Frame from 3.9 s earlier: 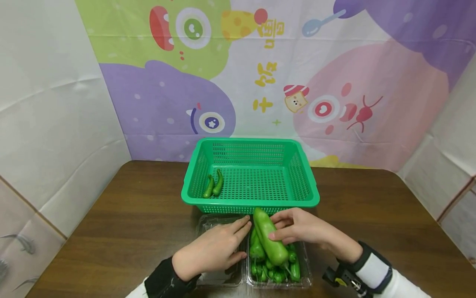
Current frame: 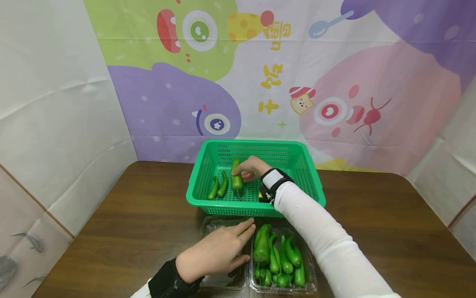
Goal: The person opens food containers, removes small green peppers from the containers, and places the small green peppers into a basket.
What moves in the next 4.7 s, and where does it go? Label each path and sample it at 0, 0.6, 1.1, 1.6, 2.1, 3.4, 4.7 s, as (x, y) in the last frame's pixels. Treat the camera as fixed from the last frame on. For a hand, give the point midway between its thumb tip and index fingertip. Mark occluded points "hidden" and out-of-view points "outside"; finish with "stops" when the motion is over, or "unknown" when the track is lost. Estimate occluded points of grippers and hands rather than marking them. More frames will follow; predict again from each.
large thick light-green pepper: (237, 176) (237, 184) stops

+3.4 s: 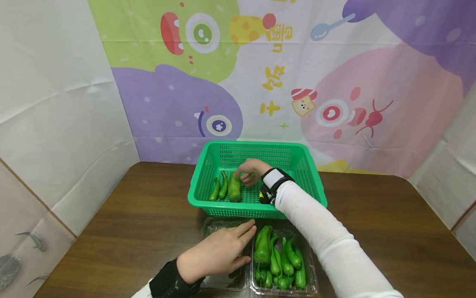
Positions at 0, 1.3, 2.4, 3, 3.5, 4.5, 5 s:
small slender green pepper: (293, 256) (293, 256) (293, 256) (293, 256) (293, 256) (286, 246) (285, 244)
right hand: (235, 169) (236, 172) (270, 219) (281, 233) (283, 246) stops

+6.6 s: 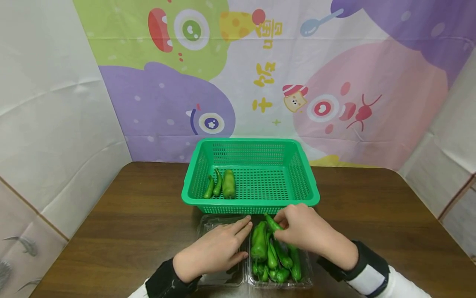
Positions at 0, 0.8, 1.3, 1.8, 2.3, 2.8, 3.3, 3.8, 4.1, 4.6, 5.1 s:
small slender green pepper: (277, 228) (268, 203) (255, 182) (246, 172) (243, 168) (242, 168) (242, 172) (243, 180) (243, 186) stops
right hand: (270, 225) (260, 195) (247, 175) (238, 167) (237, 161) (237, 162) (238, 166) (241, 169) (239, 175) (238, 179) (238, 178)

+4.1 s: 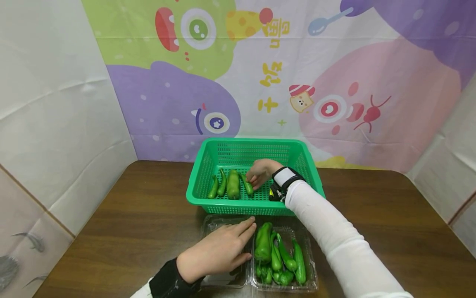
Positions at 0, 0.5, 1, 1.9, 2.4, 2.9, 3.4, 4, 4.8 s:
right hand: (243, 175) (242, 179) (243, 179) (242, 182) (241, 182) (240, 180) (241, 176) (246, 169) (258, 164)

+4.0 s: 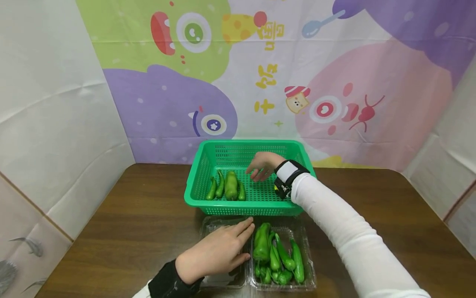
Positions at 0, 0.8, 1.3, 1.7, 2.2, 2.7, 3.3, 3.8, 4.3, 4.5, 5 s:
right hand: (243, 170) (255, 165) (265, 176) (273, 201) (285, 228) (288, 234) (288, 245) (286, 248) (278, 256) stops

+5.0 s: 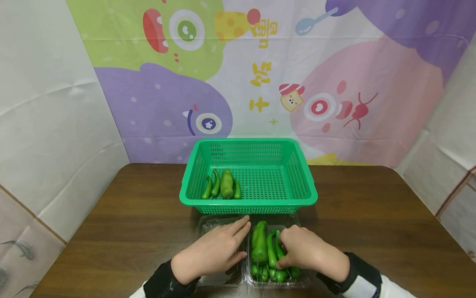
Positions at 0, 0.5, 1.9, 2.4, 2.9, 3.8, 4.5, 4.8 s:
long tapered green pepper: (279, 248) (278, 246) (276, 235) (278, 231) (278, 233) (270, 220) (259, 197) (254, 189)
right hand: (275, 257) (277, 255) (278, 240) (278, 235) (277, 236) (268, 222) (258, 199) (253, 191)

